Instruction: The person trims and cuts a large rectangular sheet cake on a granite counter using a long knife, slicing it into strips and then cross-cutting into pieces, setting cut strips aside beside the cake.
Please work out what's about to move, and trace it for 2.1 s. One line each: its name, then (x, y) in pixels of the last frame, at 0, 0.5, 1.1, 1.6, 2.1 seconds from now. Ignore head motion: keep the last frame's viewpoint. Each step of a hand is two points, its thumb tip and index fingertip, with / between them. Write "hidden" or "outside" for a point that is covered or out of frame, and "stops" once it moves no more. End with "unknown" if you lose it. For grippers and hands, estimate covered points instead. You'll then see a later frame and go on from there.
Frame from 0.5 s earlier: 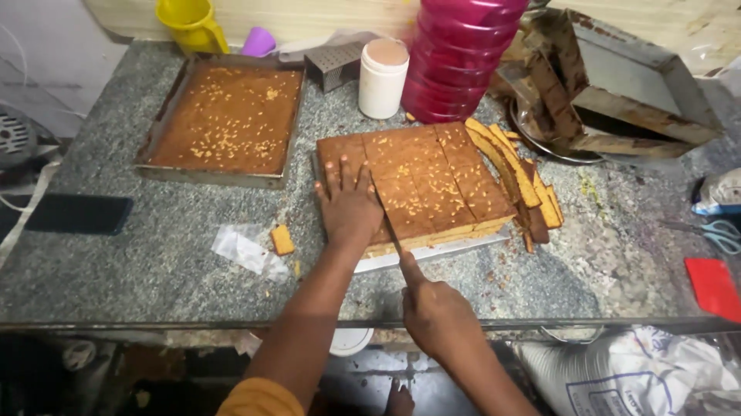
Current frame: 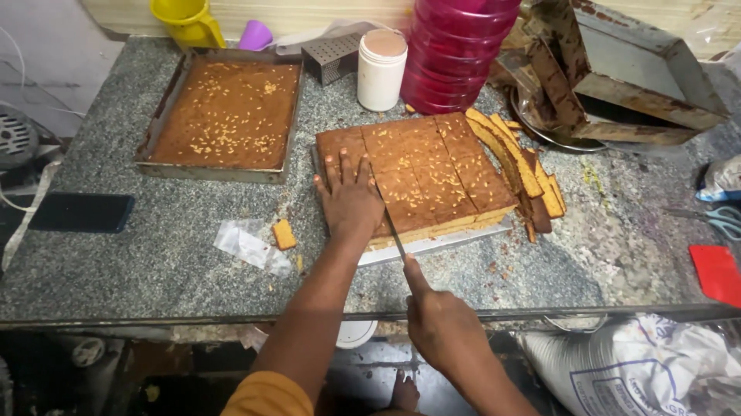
long knife: (397, 240) (394, 241) (390, 242) (401, 261) (391, 249)
left hand: (371, 183)/(361, 155) (371, 183)/(361, 153) (384, 186)/(373, 157) stops
right hand: (413, 300)/(411, 252) (409, 306)/(410, 256) (399, 298)/(403, 249) (412, 327)/(413, 276) (392, 294)/(401, 251)

